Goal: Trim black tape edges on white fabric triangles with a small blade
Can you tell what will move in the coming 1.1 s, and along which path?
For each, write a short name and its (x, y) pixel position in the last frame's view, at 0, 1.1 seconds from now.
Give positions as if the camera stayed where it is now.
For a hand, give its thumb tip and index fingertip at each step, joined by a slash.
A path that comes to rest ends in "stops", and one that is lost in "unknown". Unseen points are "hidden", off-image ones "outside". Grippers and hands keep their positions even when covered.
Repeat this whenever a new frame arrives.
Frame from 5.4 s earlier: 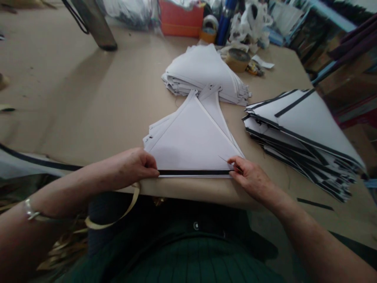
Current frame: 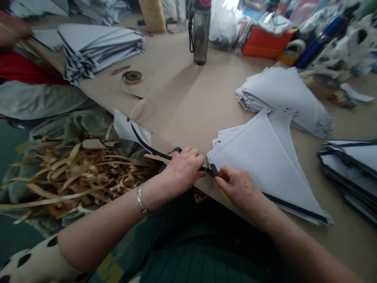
small blade with yellow handle: (218, 179) (258, 164)
long black tape strip: (162, 155) (169, 163)
left hand: (203, 172)/(200, 167) (220, 176)/(212, 187)
right hand: (218, 178)/(224, 186) (253, 158)/(249, 164)

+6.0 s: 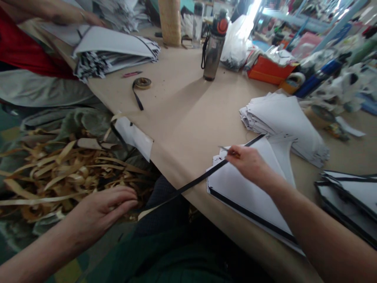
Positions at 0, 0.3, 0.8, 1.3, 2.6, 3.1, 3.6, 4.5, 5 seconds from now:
small blade with yellow handle: (229, 150) (210, 163) (213, 180) hidden hidden outside outside (350, 256) (340, 247)
white fabric triangle: (254, 189) (254, 189) (254, 189) (254, 189) hidden outside stops
long black tape strip: (186, 187) (201, 177) (201, 177) (207, 175) (220, 173) (224, 175) (264, 210) (279, 229) (276, 229)
left hand: (145, 197)/(146, 201) (196, 184)/(193, 185) (200, 179)/(193, 180) (206, 180)/(201, 185) (220, 177)/(211, 178) (222, 179)/(214, 180) (260, 214)/(246, 213) (251, 216)/(237, 216) (249, 210)/(237, 212)
right hand: (229, 155)/(230, 156) (207, 171)/(213, 166) (212, 179)/(215, 186) (214, 178)/(214, 181) unknown

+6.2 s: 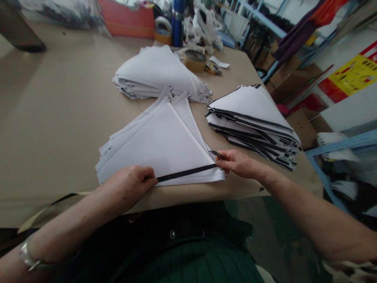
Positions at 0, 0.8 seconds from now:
small blade with yellow handle: (217, 155) (237, 170)
long black tape strip: (186, 172) (192, 179)
right hand: (216, 164)/(219, 167) (227, 175)/(228, 179)

